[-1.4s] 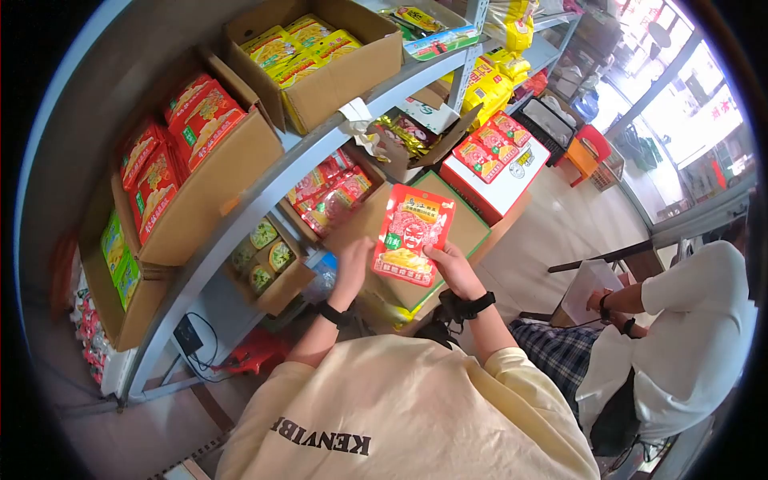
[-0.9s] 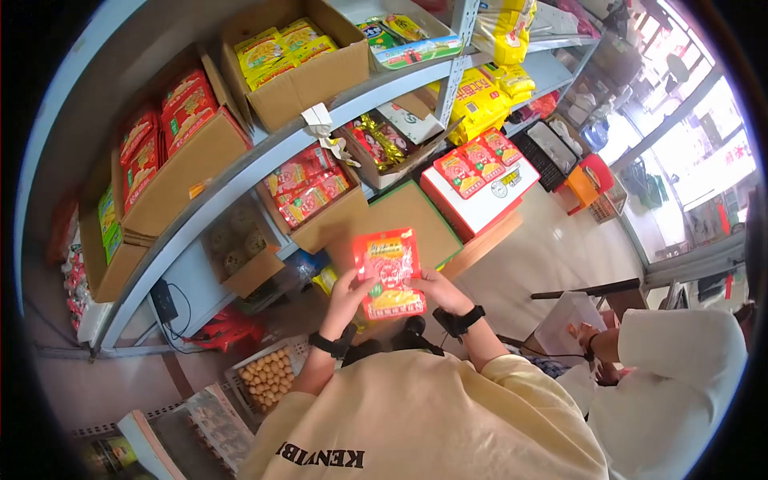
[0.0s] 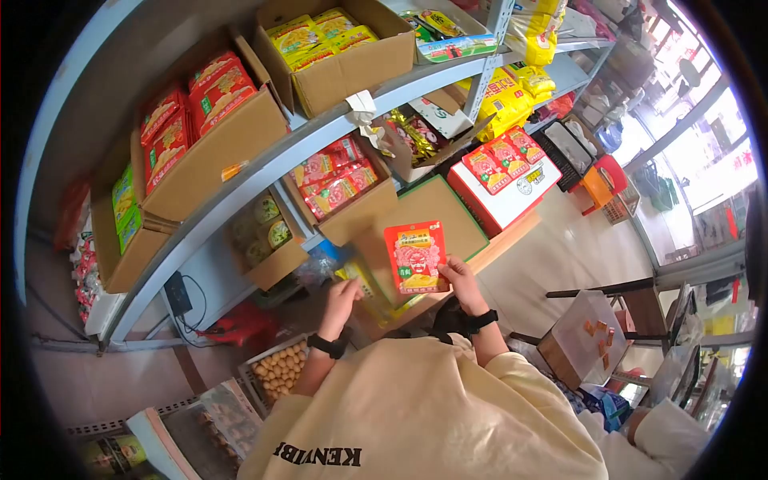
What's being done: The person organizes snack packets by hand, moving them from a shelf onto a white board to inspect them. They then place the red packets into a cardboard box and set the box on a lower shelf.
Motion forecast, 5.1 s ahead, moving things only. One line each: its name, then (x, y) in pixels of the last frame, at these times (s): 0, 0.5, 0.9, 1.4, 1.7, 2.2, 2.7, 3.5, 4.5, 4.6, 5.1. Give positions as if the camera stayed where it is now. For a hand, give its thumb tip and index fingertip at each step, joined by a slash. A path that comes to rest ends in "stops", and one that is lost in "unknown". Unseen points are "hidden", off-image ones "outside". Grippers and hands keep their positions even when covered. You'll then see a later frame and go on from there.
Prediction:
red snack packet: (418, 258) (481, 226) (505, 213) (504, 198) stops
bunch of red snack packets: hidden hidden hidden hidden hidden hidden hidden hidden (341, 201) (343, 204) (343, 218)
left hand: (359, 279)/(364, 286) (472, 232)/(470, 220) (510, 210)/(505, 209) (509, 194)/(507, 195) (504, 193)/(503, 197) (439, 202)/(439, 211) (331, 212)/(329, 210) (327, 193)/(318, 190) (320, 227)/(327, 223) (321, 232)/(327, 227) (316, 244)/(325, 234)
right hand: (441, 263)/(436, 266) (502, 227)/(500, 225) (520, 208)/(522, 202) (517, 198)/(519, 183) (510, 209)/(513, 189) (490, 212)/(494, 190) (384, 208)/(381, 190) (350, 201)/(357, 198) (367, 175)/(355, 180) (368, 182)/(357, 187) (366, 197)/(354, 197)

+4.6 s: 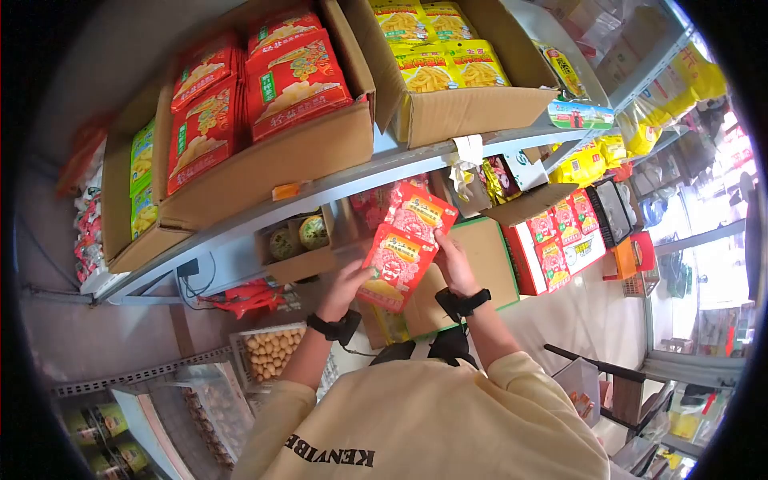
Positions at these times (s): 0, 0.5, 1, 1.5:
bunch of red snack packets: (404, 246) (404, 270) (407, 277) (413, 276)
left hand: (372, 269)/(379, 264) (367, 289)/(378, 278) (364, 290)/(379, 283) (367, 300)/(383, 304)
right hand: (440, 232)/(424, 230) (437, 255)/(421, 248) (435, 266)/(426, 251) (436, 278)/(429, 254)

